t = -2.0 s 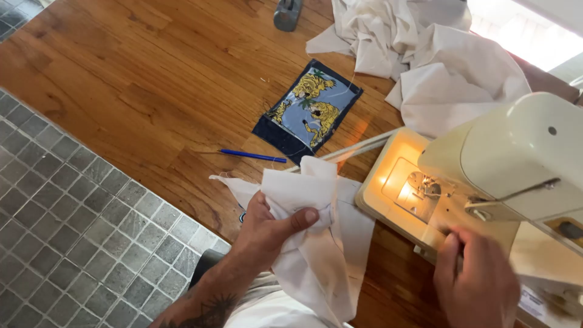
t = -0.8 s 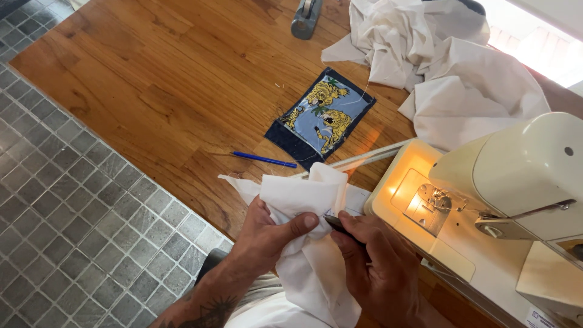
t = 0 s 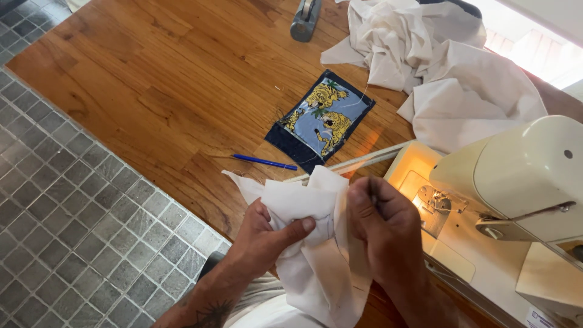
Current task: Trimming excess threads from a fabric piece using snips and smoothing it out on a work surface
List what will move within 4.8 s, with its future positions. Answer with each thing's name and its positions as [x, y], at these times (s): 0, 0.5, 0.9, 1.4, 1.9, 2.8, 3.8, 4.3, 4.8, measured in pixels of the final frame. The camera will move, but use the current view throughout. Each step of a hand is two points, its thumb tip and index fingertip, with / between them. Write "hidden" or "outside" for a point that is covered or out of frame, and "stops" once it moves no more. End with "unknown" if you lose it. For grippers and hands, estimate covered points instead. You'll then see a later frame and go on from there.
white fabric piece: [314, 244] [314, 241] [307, 235] [308, 236] [311, 240] [299, 233] [305, 235] [292, 233] [290, 234]
blue-handled thread snips: [374, 199] [371, 214] [357, 212] [350, 213] [360, 196] [344, 217] [357, 189] [367, 222] [327, 205]
left hand: [313, 225]/[315, 205] [313, 219]/[316, 197] [303, 206]/[307, 191] [307, 206]/[312, 191] [313, 212]/[318, 196] [292, 207]/[271, 193] [301, 211]/[286, 182] [276, 207]/[276, 206] [271, 219]/[269, 213]
right hand: [354, 190]/[349, 198] [337, 202]/[338, 207] [344, 215]/[345, 192] [339, 215]/[341, 199] [323, 204]/[339, 175] [333, 217]/[328, 205] [323, 185]/[328, 185] [332, 222]/[337, 217] [320, 215]/[324, 193]

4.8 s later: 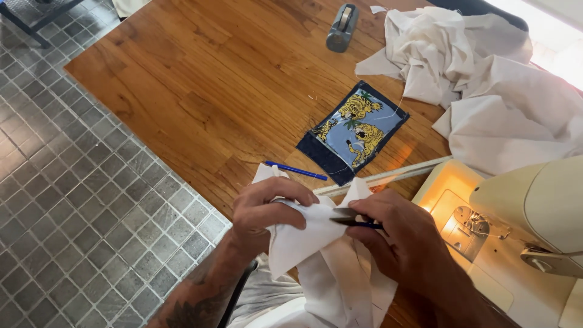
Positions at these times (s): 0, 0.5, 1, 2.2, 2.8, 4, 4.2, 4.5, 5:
white fabric piece: [323, 248] [335, 251] [338, 252] [336, 255] [338, 251] [354, 255] [354, 256] [357, 258] [354, 254]
blue-handled thread snips: [360, 220] [353, 219] [353, 219] [384, 236] [423, 203] [426, 206] [424, 207] [425, 212] [398, 237]
left hand: [307, 232]/[303, 225] [320, 216]/[301, 223] [324, 212]/[303, 222] [325, 244]/[323, 238] [306, 218]/[308, 220] [363, 214]/[361, 209] [361, 207]/[354, 211] [355, 205]/[350, 208] [343, 205]/[342, 204]
right hand: [351, 229]/[357, 208] [349, 227]/[352, 209] [349, 227]/[351, 210] [338, 259]/[359, 201] [389, 192]/[390, 187] [388, 195]/[392, 188] [388, 196]/[392, 190] [387, 199]/[392, 194] [398, 253]/[404, 221]

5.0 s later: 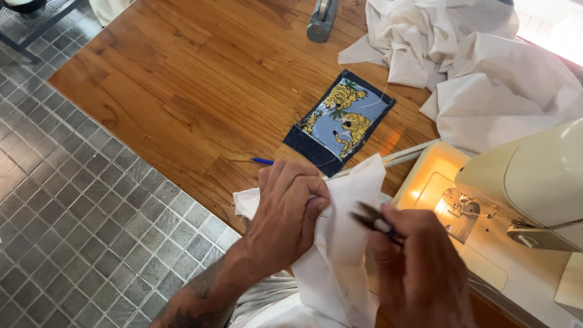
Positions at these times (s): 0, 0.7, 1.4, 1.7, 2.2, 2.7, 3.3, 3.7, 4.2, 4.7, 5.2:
white fabric piece: [335, 244] [335, 245] [338, 245] [335, 246] [336, 241] [324, 245] [333, 245] [348, 248] [355, 251] [352, 249] [343, 248]
blue-handled thread snips: [380, 225] [365, 217] [364, 213] [363, 212] [395, 205] [354, 228] [403, 225] [413, 262] [468, 268] [460, 222] [424, 232]
left hand: [320, 197]/[323, 196] [328, 205]/[326, 208] [331, 203]/[332, 209] [331, 203]/[332, 208] [323, 193]/[325, 198] [327, 193]/[329, 200] [314, 192]/[321, 197] [377, 215]/[393, 179] [393, 206]/[392, 205] [364, 223]/[354, 210] [348, 201]/[344, 191]
right hand: [379, 241]/[387, 208] [356, 224]/[375, 209] [355, 219]/[373, 205] [354, 219]/[370, 208] [364, 204]/[394, 188] [345, 234]/[354, 221] [372, 217]/[401, 226] [395, 250]/[405, 252] [416, 248]/[451, 271] [419, 193]/[457, 224] [402, 228]/[383, 217]

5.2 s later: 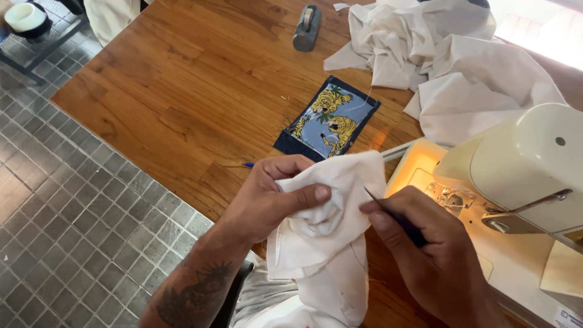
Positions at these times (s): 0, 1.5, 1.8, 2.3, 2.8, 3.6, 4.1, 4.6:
blue-handled thread snips: [399, 220] [398, 188] [400, 190] [398, 189] [400, 188] [380, 185] [379, 181] [387, 185]
left hand: [326, 194]/[323, 185] [339, 190]/[341, 192] [338, 191]/[340, 193] [339, 189]/[341, 193] [337, 188]/[338, 193] [343, 197]/[345, 196] [334, 212]/[332, 193] [336, 210]/[333, 190]
right hand: [377, 217]/[361, 209] [385, 186]/[378, 186] [386, 186]/[378, 187] [382, 186]/[374, 187] [386, 185]/[377, 185] [374, 185]/[367, 197] [372, 176]/[365, 192] [377, 181]/[367, 188]

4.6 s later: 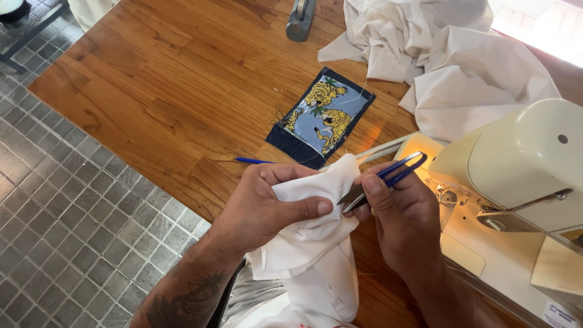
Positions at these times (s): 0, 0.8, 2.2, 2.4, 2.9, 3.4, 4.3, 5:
blue-handled thread snips: [383, 181] [386, 184] [387, 179] [389, 181] [392, 184] [377, 180] [382, 193] [373, 200]
right hand: [372, 178]/[361, 184] [378, 178]/[366, 199] [376, 173]/[356, 185] [377, 176]/[362, 184] [377, 181]/[368, 183] [372, 176]/[354, 185] [367, 198]/[354, 199] [352, 200]/[355, 205]

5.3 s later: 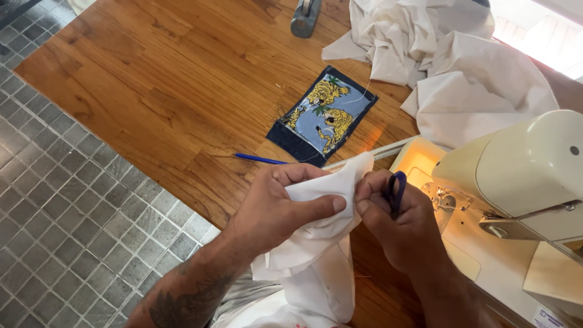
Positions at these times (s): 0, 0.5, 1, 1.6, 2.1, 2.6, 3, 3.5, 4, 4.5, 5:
blue-handled thread snips: [394, 193] [389, 208] [437, 202] [425, 212] [403, 195] [400, 196] [416, 202] [380, 206] [381, 212] stops
left hand: [343, 203]/[336, 191] [340, 199]/[333, 187] [338, 200]/[329, 188] [337, 200]/[328, 190] [340, 204]/[332, 189] [341, 204]/[334, 184] [338, 201]/[330, 184] [332, 193]/[323, 182] [333, 187]/[323, 180] stops
right hand: [363, 204]/[362, 204] [354, 208]/[357, 198] [401, 188]/[405, 184] [412, 196]/[391, 224] [384, 189]/[385, 185] [380, 188]/[382, 187] [398, 205]/[396, 198] [369, 215]/[374, 182] [356, 217]/[365, 192] [354, 217]/[367, 193] [353, 223]/[363, 196]

